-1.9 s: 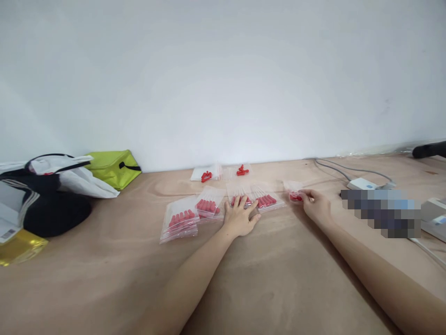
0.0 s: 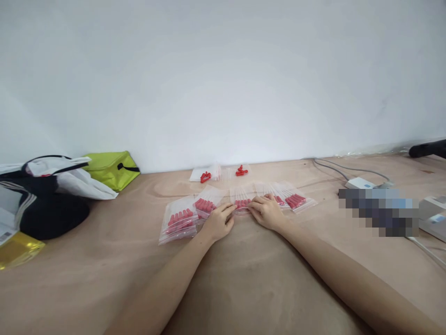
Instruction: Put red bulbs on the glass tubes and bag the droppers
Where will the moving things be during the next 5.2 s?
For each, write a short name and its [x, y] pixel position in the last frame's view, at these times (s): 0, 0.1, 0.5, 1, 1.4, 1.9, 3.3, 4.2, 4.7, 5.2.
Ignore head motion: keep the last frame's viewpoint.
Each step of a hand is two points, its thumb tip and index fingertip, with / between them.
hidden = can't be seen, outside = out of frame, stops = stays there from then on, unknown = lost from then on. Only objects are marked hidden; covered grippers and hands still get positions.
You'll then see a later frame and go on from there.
clear zip bag of red-bulb droppers: [242, 200] [241, 201] [240, 200] [240, 203] [240, 203] [239, 201] [241, 204] [295, 197] stops
clear zip bag of red-bulb droppers: [206, 203] [206, 203] [206, 203] [206, 203] [206, 203] [206, 203] [206, 203] [214, 204] [240, 204] [242, 204]
clear zip bag of red-bulb droppers: hidden hidden hidden hidden hidden hidden hidden [217, 212] [213, 211] [204, 211]
left hand: [232, 217]/[239, 208] [231, 217]/[239, 208] [230, 214]/[239, 211] [226, 211]/[232, 213] [228, 212]/[232, 213] [229, 213]/[232, 213] [236, 218]/[238, 216] [212, 208]/[220, 208] [244, 216]/[243, 199] [233, 217]/[237, 213]
right hand: [249, 209]/[247, 209] [247, 209]/[246, 207] [242, 208]/[241, 208] [250, 218]/[249, 213] [255, 209]/[252, 212] [252, 208]/[249, 209] [256, 208]/[251, 210] [310, 205]/[301, 201] [249, 211]/[246, 210] [249, 213]/[251, 213]

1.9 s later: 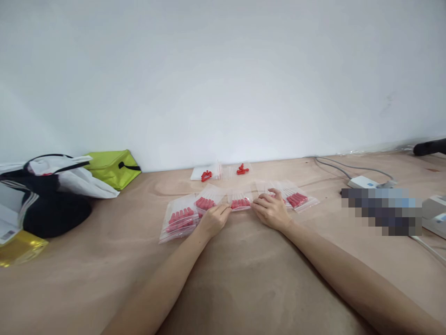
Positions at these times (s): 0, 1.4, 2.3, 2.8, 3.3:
clear zip bag of red-bulb droppers: [240, 200] [242, 203] [297, 196] stops
clear zip bag of red-bulb droppers: [207, 201] [207, 201] [215, 203] [241, 203] [243, 203]
clear zip bag of red-bulb droppers: hidden hidden [218, 210] [214, 210] [205, 210]
left hand: [230, 211]/[233, 211] [237, 217]/[239, 215] [213, 207]/[221, 207] [245, 214]/[244, 197] [234, 215]/[238, 212]
right hand: [253, 206]/[250, 207] [257, 207]/[252, 209] [311, 204]/[303, 200] [250, 209]/[247, 208] [250, 212]/[252, 212]

